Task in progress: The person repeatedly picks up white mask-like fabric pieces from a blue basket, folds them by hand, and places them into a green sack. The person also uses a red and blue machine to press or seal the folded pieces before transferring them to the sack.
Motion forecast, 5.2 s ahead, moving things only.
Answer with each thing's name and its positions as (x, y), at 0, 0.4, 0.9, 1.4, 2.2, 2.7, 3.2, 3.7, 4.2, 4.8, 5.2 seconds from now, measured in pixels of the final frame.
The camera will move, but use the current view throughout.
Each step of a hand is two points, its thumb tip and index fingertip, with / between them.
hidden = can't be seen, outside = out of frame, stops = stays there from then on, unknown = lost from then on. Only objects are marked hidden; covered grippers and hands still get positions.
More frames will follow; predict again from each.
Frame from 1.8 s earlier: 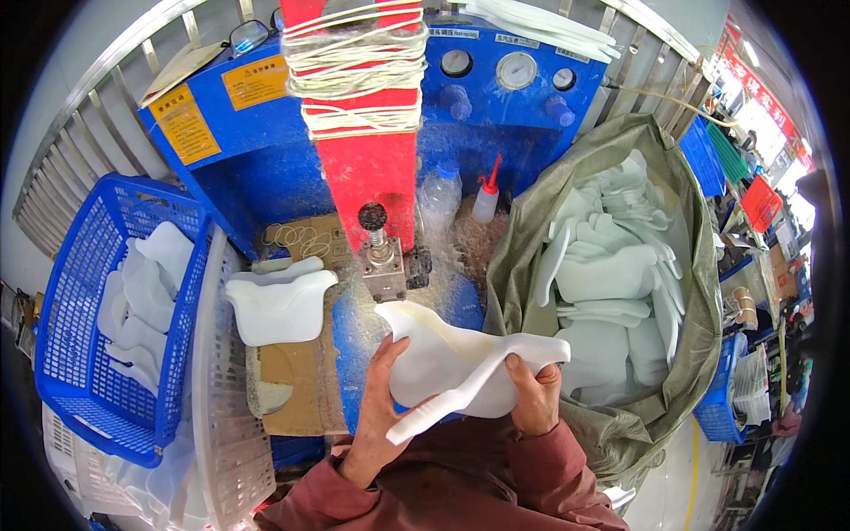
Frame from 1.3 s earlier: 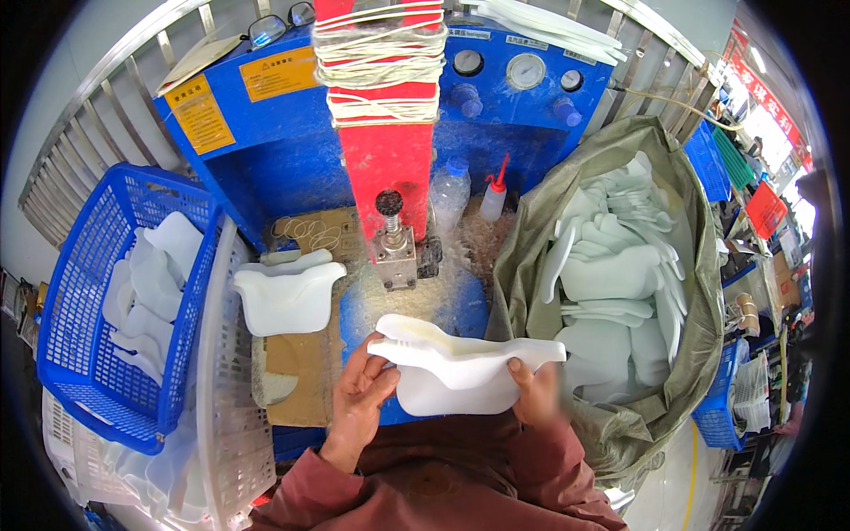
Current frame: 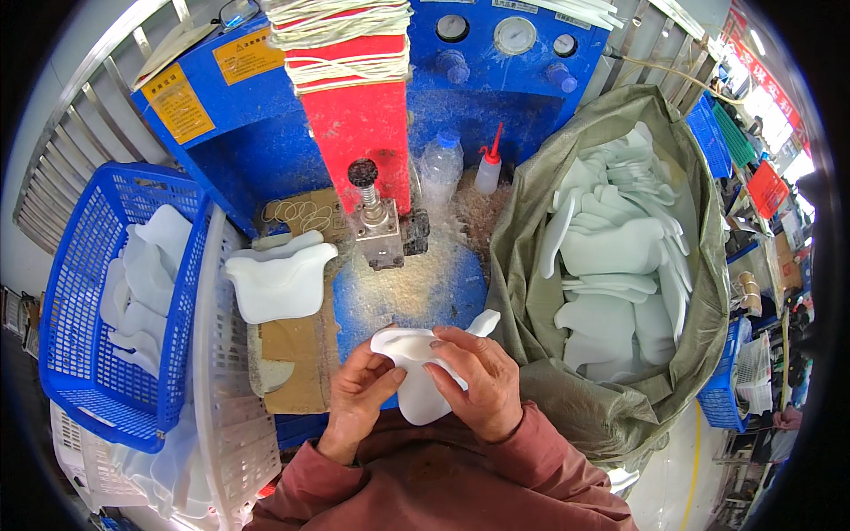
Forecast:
white contoured foam piece: (429, 372) (425, 374) (427, 373) (427, 375) (428, 377) (417, 379) (415, 391) (424, 388) (430, 380) (455, 401) (461, 407)
left hand: (403, 375)/(392, 327) (408, 378)/(397, 330) (408, 380)/(398, 334) (405, 386)/(396, 342) (409, 390)/(397, 348) (399, 377)/(386, 354) (391, 393)/(382, 368) (404, 398)/(402, 366) (377, 385)/(371, 369) (392, 420)/(389, 369) (439, 425)/(430, 409)
right hand: (433, 367)/(437, 346) (440, 373)/(421, 349) (440, 374)/(419, 351) (439, 379)/(417, 356) (434, 381)/(415, 359) (425, 372)/(431, 353) (422, 391)/(424, 350) (419, 395)/(407, 352) (529, 358)/(531, 330) (477, 394)/(470, 379) (477, 420)/(469, 398)

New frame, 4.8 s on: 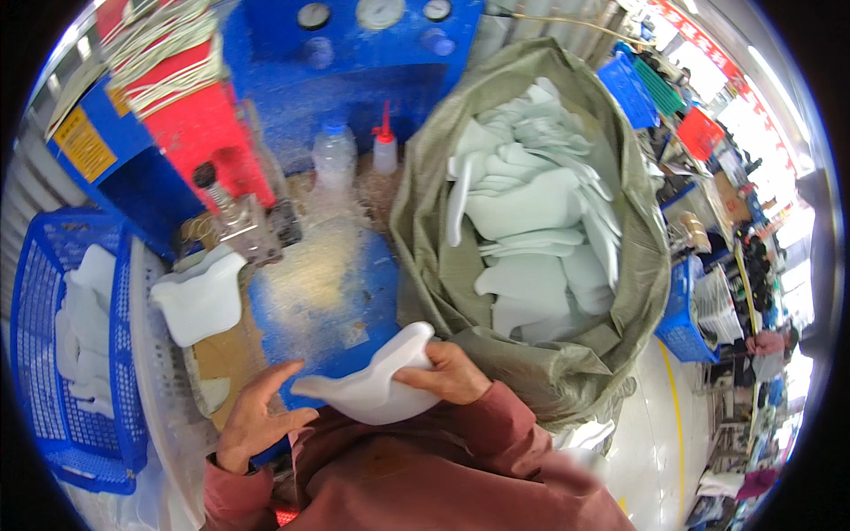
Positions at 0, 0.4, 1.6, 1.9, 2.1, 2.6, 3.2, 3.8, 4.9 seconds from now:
white contoured foam piece: (376, 389) (380, 394) (491, 427) (479, 427) (357, 392) (199, 308) (184, 331) stops
white contoured foam piece: (94, 271) (94, 271) (94, 271) (94, 271) (94, 271) (94, 271) (94, 271) (110, 281) (102, 389)
left hand: (317, 418)/(304, 367) (366, 416)/(356, 401) (454, 440)/(460, 411) (426, 435)/(436, 391) (264, 426)/(260, 368) (162, 350)/(152, 335) (72, 303)/(70, 287) (122, 298)/(122, 305) (98, 372)/(79, 347)
right hand: (396, 378)/(388, 364) (399, 406)/(386, 384) (521, 435)/(517, 416) (521, 430)/(516, 402) (417, 391)/(406, 374) (231, 313)/(233, 307) (268, 336)/(273, 322) (339, 368)/(338, 356) (260, 367)/(253, 350)

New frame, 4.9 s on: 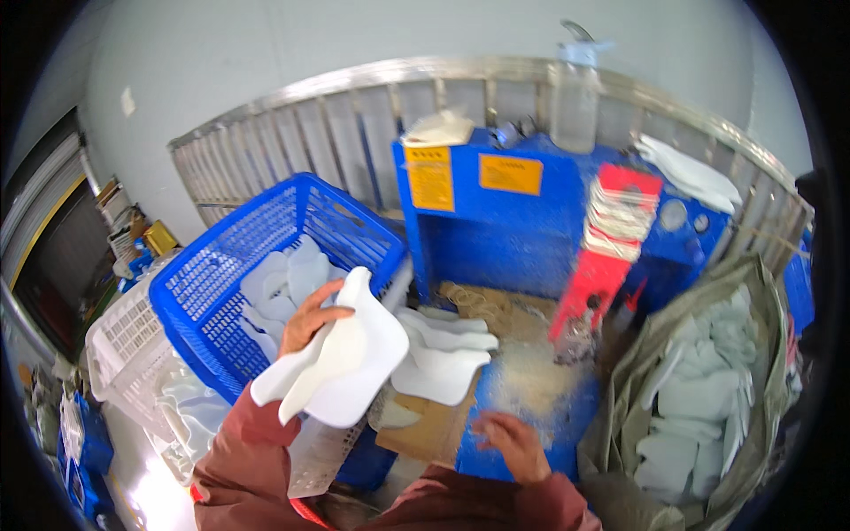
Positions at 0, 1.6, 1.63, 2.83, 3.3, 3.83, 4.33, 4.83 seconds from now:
white contoured foam piece: (341, 356) (505, 445) (506, 443) (524, 392) (520, 383) (525, 383) (528, 385) (535, 388)
left hand: (349, 343)/(351, 316) (467, 437)/(463, 412) (469, 436)/(461, 407) (527, 429)/(507, 363) (523, 417)/(499, 342) (526, 417)/(506, 344) (528, 419)/(511, 344) (537, 419)/(518, 346)
right hand: (486, 427)/(482, 413) (550, 456)/(553, 439) (551, 456)/(554, 439) (567, 394)/(567, 382) (570, 384)/(568, 372) (578, 384)/(574, 373) (582, 384)/(579, 374) (591, 389)/(588, 379)

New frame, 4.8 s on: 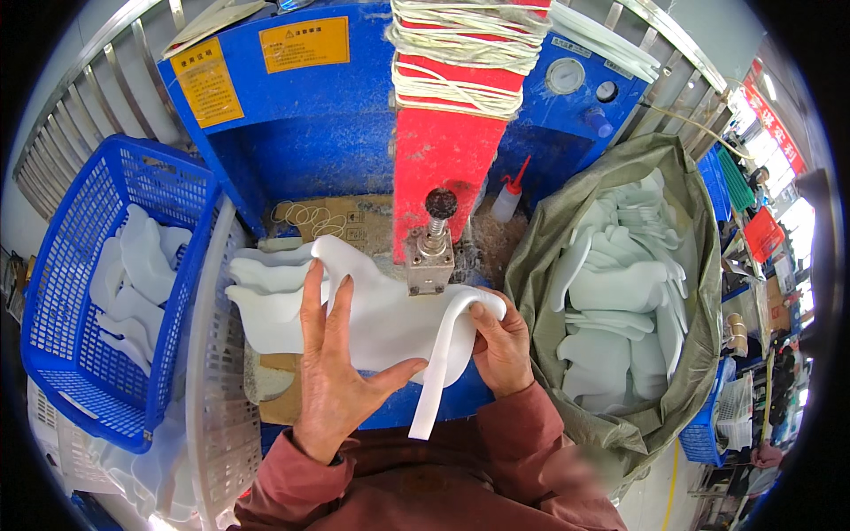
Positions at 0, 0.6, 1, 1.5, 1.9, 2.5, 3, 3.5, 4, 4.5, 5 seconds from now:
white contoured foam piece: (397, 324) (403, 313) (415, 333) (427, 339) (429, 337) (445, 347) (457, 353) (467, 359) (484, 364) (481, 366) (477, 366)
left hand: (412, 364)/(349, 279) (419, 352)/(360, 267) (420, 364)/(363, 282) (432, 367)/(380, 290) (433, 360)/(383, 285) (442, 380)/(396, 301) (450, 390)/(414, 316) (459, 400)/(434, 329) (469, 406)/(457, 334) (467, 407)/(455, 337) (463, 405)/(448, 336)
right hand: (476, 307)/(471, 293) (482, 299)/(479, 283) (491, 314)/(486, 296) (507, 326)/(503, 306) (506, 321)/(501, 302) (518, 332)/(514, 313) (529, 342)/(525, 325) (539, 350)/(537, 332) (551, 358)/(548, 340) (546, 359)/(544, 342) (544, 357)/(541, 342)

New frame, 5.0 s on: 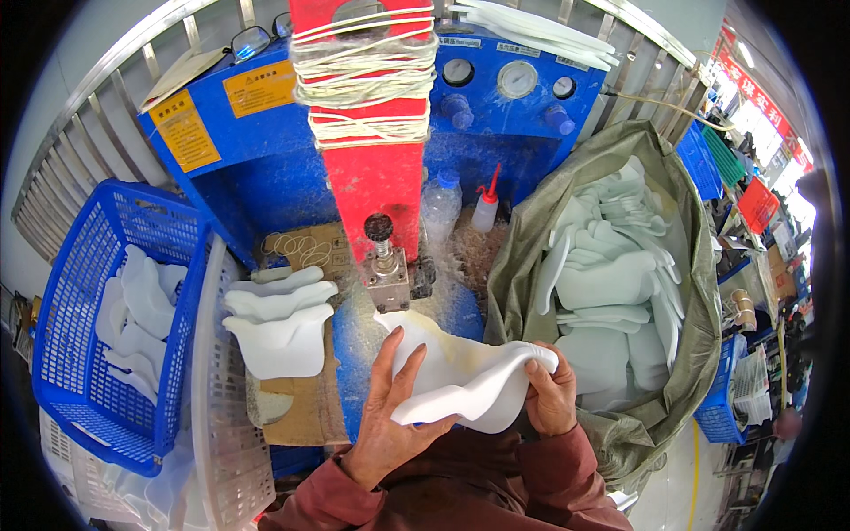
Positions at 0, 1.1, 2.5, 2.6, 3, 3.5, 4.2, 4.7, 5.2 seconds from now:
white contoured foam piece: (462, 376) (452, 398) (423, 412) stops
left hand: (452, 415)/(426, 349) (407, 403)/(359, 348) (402, 405)/(394, 369) (403, 406)/(395, 369) (407, 412)/(401, 374) (410, 416)/(404, 376) (412, 417)/(405, 379) (413, 417)/(408, 380) (409, 420)/(399, 391)
right hand: (530, 361)/(527, 346) (527, 381)/(522, 363) (434, 412)/(432, 394) (435, 411)/(432, 394) (449, 402)/(436, 387) (445, 416)/(429, 393) (444, 414)/(429, 392) (441, 414)/(427, 390) (435, 424)/(420, 404)

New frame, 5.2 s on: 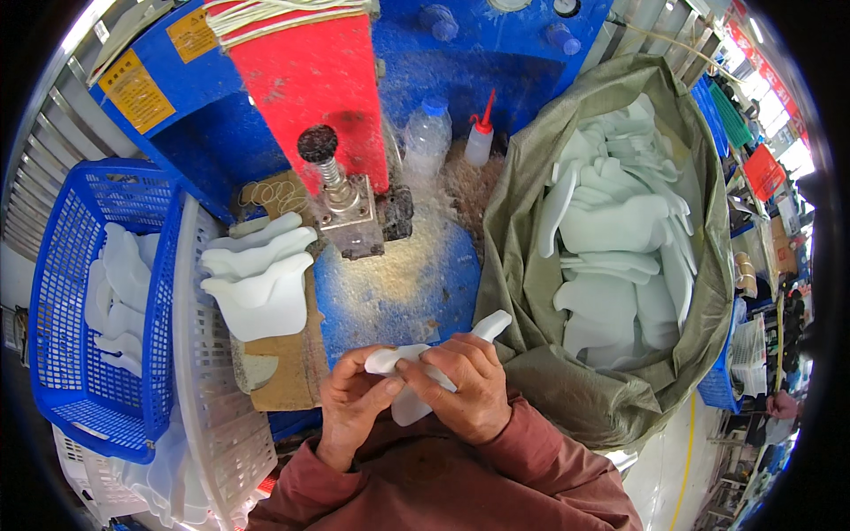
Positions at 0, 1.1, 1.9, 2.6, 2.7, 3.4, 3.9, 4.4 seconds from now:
white contoured foam piece: (417, 377) (410, 377) (400, 370) (401, 362) (399, 362) (393, 389) (405, 371) (407, 370)
left hand: (397, 383)/(385, 350) (367, 381)/(363, 361) (373, 380)/(359, 361) (380, 385)/(364, 366) (380, 386)/(364, 366) (346, 382)/(344, 369) (362, 353)/(350, 333) (363, 348)/(356, 337)
right hand: (426, 387)/(407, 366) (414, 391)/(412, 353) (407, 380)/(412, 361) (409, 376)/(410, 365) (409, 376)/(409, 363) (397, 387)/(387, 339) (429, 365)/(425, 326) (423, 405)/(419, 380)

